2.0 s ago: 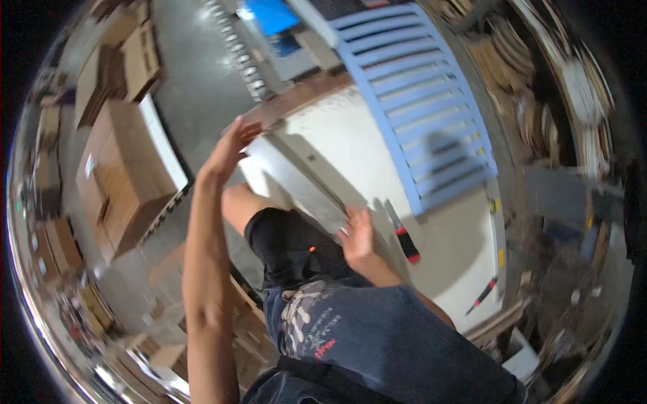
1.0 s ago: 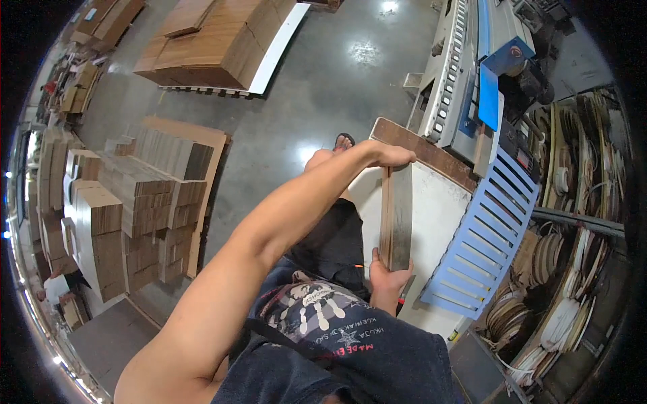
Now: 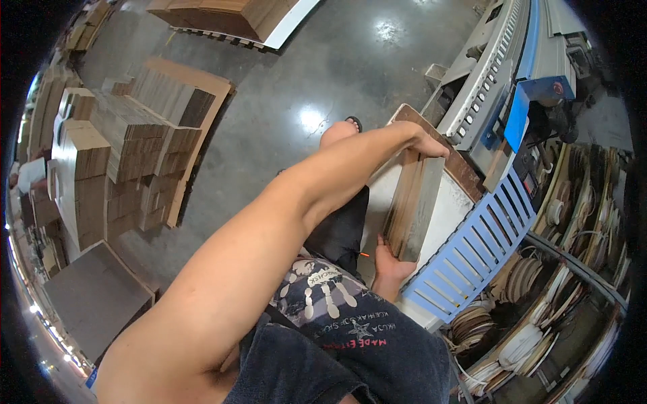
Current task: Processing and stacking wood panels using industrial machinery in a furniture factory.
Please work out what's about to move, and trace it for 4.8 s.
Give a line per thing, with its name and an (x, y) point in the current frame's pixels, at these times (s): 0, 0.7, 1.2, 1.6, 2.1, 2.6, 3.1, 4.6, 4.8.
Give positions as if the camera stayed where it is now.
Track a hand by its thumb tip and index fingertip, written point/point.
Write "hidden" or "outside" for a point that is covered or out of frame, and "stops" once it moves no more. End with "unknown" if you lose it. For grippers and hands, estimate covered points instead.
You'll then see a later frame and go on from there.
thick stack of grey wood strips: (414, 207) (345, 139) (239, 64) (196, 14) (142, 8) (119, 36) (121, 69) (126, 46) (137, 50)
left hand: (446, 159)/(428, 154) (350, 82)/(360, 87) (220, 43)/(242, 51) (175, 29)/(192, 31) (134, 35)/(140, 34) (127, 56)/(134, 53) (137, 78)/(137, 78) (146, 37)/(143, 45) (170, 34)/(167, 46)
right hand: (420, 247)/(411, 227) (349, 167)/(377, 150) (303, 64)/(304, 70) outside/(249, 5) outside (119, 27)/(124, 30) (123, 70)/(126, 71) (116, 72)/(125, 69) (126, 86)/(135, 83)

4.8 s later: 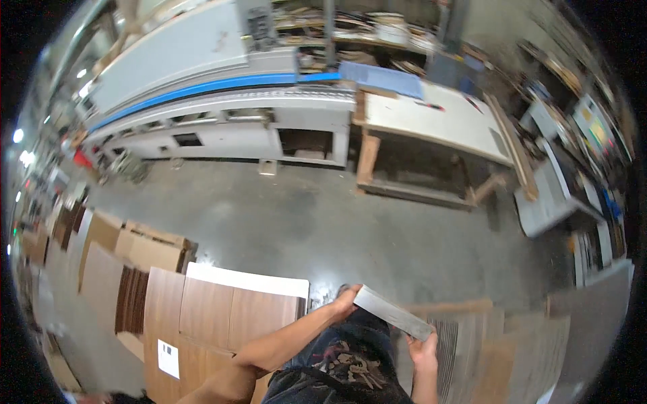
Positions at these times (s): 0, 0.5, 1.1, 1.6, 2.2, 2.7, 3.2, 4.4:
thick stack of grey wood strips: (394, 313) (406, 163) (406, 105) (404, 95) (404, 95) (404, 95) (404, 95) (399, 94)
small bunch of grey wood strips: hidden (376, 90) (376, 90) (376, 90) (381, 101) (399, 94) (401, 121) (396, 120)
left hand: (362, 287)/(373, 291) (371, 165)/(381, 167) (380, 105)/(386, 109) (365, 84)/(362, 73) (381, 92)/(386, 87) (397, 83)/(404, 78) (402, 105)/(399, 106) (367, 93)/(371, 103)
right hand: (430, 325)/(421, 320) (433, 175)/(426, 177) (429, 117)/(424, 120) (434, 112)/(430, 120) (421, 96)/(423, 100) (415, 81)/(420, 85) (412, 107)/(412, 111) (422, 105)/(417, 115)

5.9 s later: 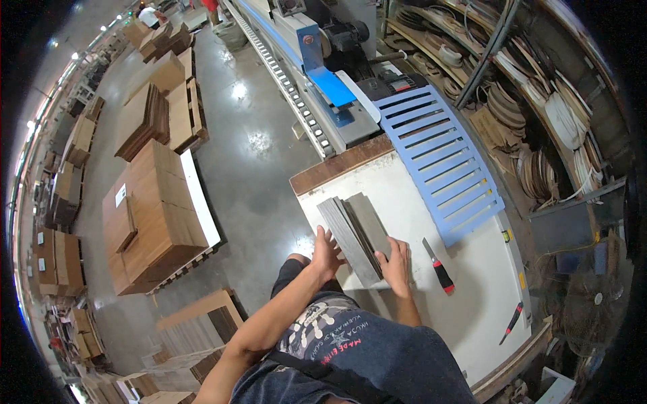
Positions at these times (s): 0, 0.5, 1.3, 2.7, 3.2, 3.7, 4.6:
thick stack of grey wood strips: (349, 240) (351, 240) (354, 236) (349, 241) (341, 230) (337, 231) (333, 232)
small bunch of grey wood strips: (369, 230) (360, 222) hidden hidden hidden hidden (356, 226)
left hand: (320, 225)/(336, 229) (330, 215)/(353, 208) (345, 240)/(366, 233) (339, 243)/(360, 237) (335, 241)/(352, 237) (328, 236)/(341, 233) (272, 324)/(265, 326)
right hand: (380, 254)/(391, 238) (355, 208)/(347, 206) unknown

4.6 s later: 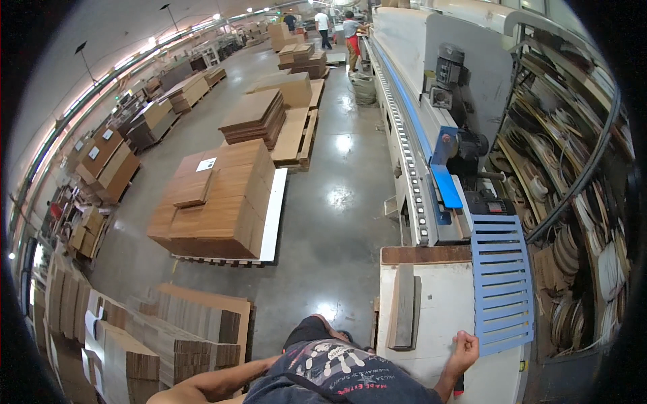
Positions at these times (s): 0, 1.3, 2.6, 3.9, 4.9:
grey wood strip: hidden hidden hidden (462, 225) (481, 243)
left hand: (289, 354)/(277, 353) (391, 403)/(429, 357) (401, 324)/(386, 309) (289, 347)/(301, 360) (286, 347)/(288, 354)
right hand: (462, 331)/(459, 333) (452, 228)/(464, 220) (426, 325)/(426, 320) (449, 280)/(455, 272) (477, 261)/(488, 251)

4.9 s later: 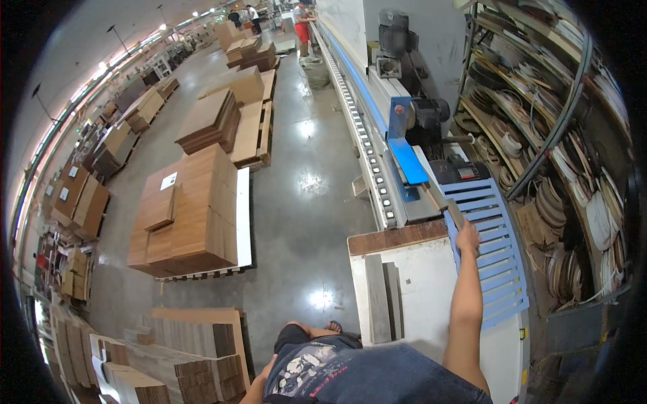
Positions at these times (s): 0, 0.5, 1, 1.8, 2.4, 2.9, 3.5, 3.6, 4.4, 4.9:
grey wood strip: (456, 215) (437, 287) (398, 293) (392, 300) stops
grey wood strip: (435, 194) (435, 194) (435, 194) (435, 194) (445, 238) (409, 285) (402, 302) stops
grey wood strip: hidden hidden hidden hidden (435, 210) (435, 210) (435, 210) (435, 210) (437, 225) (436, 281)
left hand: (276, 352)/(281, 358) (337, 310)/(335, 300) (383, 307)/(372, 296) (365, 303)/(358, 300) (353, 310)/(350, 301) (372, 311)/(363, 299) (374, 318)/(367, 296) (370, 317)/(363, 297) (359, 308)/(355, 294) (374, 309)/(364, 285)
right hand: (455, 234)/(466, 221) (436, 298)/(446, 286) (396, 308)/(408, 296) (415, 257)/(430, 246) (443, 237)/(440, 236) (407, 294)/(416, 286) (410, 280)/(419, 271) (421, 256)/(434, 245) (432, 243)/(431, 243) (422, 299)/(423, 297)

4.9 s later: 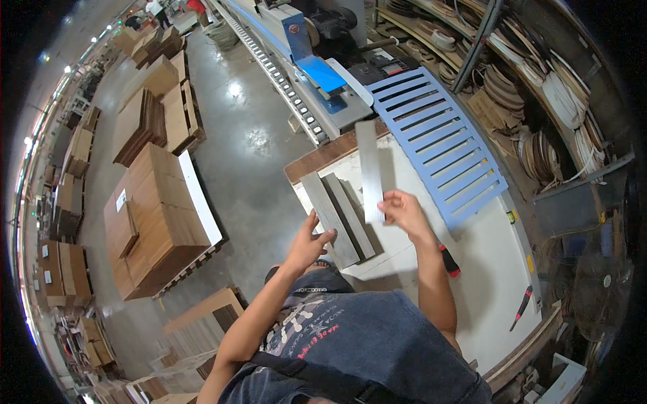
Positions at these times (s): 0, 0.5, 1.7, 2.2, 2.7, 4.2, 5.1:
grey wood strip: (370, 172) (343, 210) (347, 214) hidden hidden hidden hidden
grey wood strip: (356, 106) hidden (380, 161) (336, 216) (349, 211) (357, 212) hidden
grey wood strip: hidden hidden hidden hidden hidden (358, 112) (356, 202)
left hand: (331, 230)/(314, 210) (334, 234)/(316, 213) (313, 226)/(305, 207) (334, 233)/(323, 209) (335, 236)/(318, 217) (329, 285)/(331, 283) (322, 286)/(325, 285)
right hand: (379, 203)/(381, 201) (366, 235)/(369, 219) (406, 199)/(384, 193) (350, 268)/(356, 239) (367, 257)/(374, 229) (371, 131)/(375, 124) (367, 239)/(378, 214)

